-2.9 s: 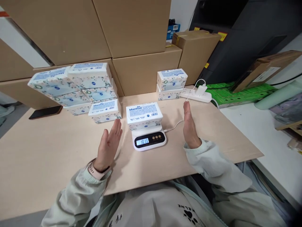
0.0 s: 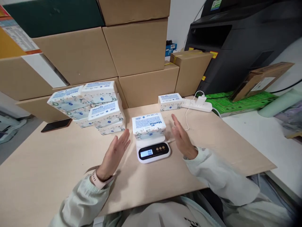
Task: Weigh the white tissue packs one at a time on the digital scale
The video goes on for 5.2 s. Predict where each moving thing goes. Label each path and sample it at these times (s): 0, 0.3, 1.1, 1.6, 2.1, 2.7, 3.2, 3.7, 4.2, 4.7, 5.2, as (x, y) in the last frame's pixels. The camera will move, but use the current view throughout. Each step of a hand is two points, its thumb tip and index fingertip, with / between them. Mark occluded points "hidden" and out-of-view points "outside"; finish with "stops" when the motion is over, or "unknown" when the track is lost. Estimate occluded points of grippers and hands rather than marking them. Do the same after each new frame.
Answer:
white Manhua tissue pack: (149, 125) (149, 125) (149, 125) (149, 125) (149, 125) (148, 127) (91, 98) (96, 104) stops
white Manhua tissue pack: (170, 102) (170, 102) (170, 102) (170, 102) (170, 102) (170, 102) (170, 102) (170, 102) (170, 102) (152, 112) (148, 127)
left hand: (118, 135)/(130, 129) (112, 141)/(124, 133) (108, 138)/(124, 133) (109, 138)/(124, 133) (110, 138)/(124, 133) (127, 132)/(136, 125) (64, 101)/(86, 96) (90, 106)/(93, 91) (161, 91)/(161, 95) (131, 110)/(145, 111) (111, 136)/(117, 129)
right hand: (171, 127)/(172, 113) (188, 120)/(182, 113) (194, 115)/(186, 109) (194, 117)/(188, 107) (191, 117)/(184, 109) (166, 126)/(161, 118) (101, 93)/(111, 82) (168, 86)/(165, 87) (178, 92)/(177, 95) (174, 106)/(165, 100) (183, 122)/(178, 116)

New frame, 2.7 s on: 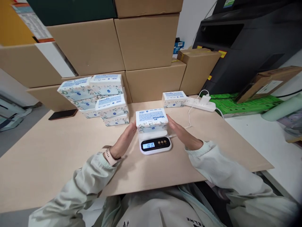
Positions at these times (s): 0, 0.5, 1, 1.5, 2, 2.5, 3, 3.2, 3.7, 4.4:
white Manhua tissue pack: (151, 119) (99, 86) (102, 94) stops
white Manhua tissue pack: (174, 99) (174, 99) (174, 99) (173, 98) (157, 104) (151, 120) stops
left hand: (131, 122)/(139, 117) (75, 86)/(94, 84) (100, 91)/(104, 78) (165, 86)/(165, 90) (137, 100)/(150, 103) (116, 125)/(121, 120) (111, 131)/(118, 125) (111, 131)/(119, 126) (112, 131)/(122, 127) (120, 135)/(131, 125)
right hand: (169, 119)/(164, 112) (112, 80)/(119, 72) (173, 81)/(170, 82) (183, 89)/(181, 91) (179, 99)/(170, 93) (185, 116)/(180, 111) (193, 119)/(184, 112) (192, 119)/(184, 113) (192, 119)/(182, 113) (188, 119)/(174, 120)

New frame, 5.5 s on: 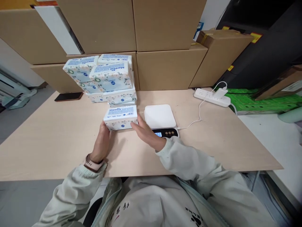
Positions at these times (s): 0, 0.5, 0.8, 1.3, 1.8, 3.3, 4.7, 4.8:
white Manhua tissue pack: (111, 76) (111, 76) (114, 74) (164, 109) (161, 109) (161, 109) (184, 88) (184, 89)

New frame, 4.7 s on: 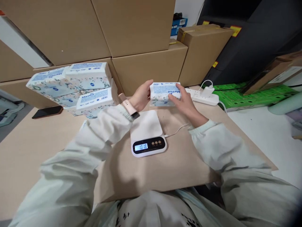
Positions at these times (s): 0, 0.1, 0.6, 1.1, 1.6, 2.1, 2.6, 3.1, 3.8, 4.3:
white Manhua tissue pack: (96, 102) (96, 102) (96, 102) (94, 105) (137, 111) (143, 118) stops
right hand: (167, 96)/(173, 85) (170, 94)/(176, 84) (155, 86)/(153, 84) (98, 87)/(96, 98) (163, 114)/(153, 100) (170, 119)/(165, 108) (189, 121)/(181, 109) (189, 121)/(180, 110) (187, 122)/(177, 112) (186, 122)/(176, 113)

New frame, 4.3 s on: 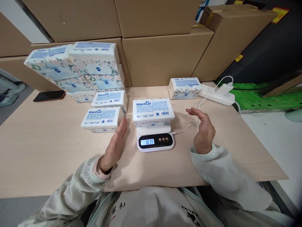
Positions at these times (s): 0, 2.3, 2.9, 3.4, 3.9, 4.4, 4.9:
white Manhua tissue pack: (102, 119) (102, 119) (102, 121) (152, 111) stops
right hand: (203, 121)/(191, 109) (221, 73)/(219, 68) (110, 110)/(108, 110) (180, 111)/(166, 101) (210, 110)/(197, 103) (204, 113)/(192, 108) (203, 113)/(191, 108)

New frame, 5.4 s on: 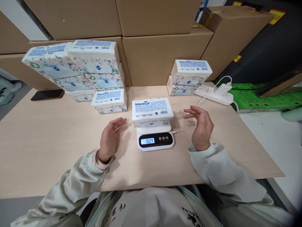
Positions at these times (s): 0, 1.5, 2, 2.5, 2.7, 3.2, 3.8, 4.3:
white Manhua tissue pack: (152, 112) (152, 112) (212, 41) (202, 54) stops
white Manhua tissue pack: (109, 100) (109, 100) (109, 100) (109, 100) (109, 100) (110, 102) (157, 112) (155, 112)
left hand: (111, 121)/(122, 119) (116, 122)/(126, 117) (190, 40)/(209, 32) (185, 55)/(185, 52) (116, 63)/(121, 65) (86, 95)/(102, 99) (136, 113)/(150, 109) (108, 122)/(116, 114)
right hand: (203, 112)/(191, 108) (188, 118)/(176, 112) (234, 53)/(234, 34) (223, 62)/(229, 51) (245, 57)/(239, 50) (116, 84)/(115, 95) (192, 114)/(173, 106) (205, 115)/(193, 109)

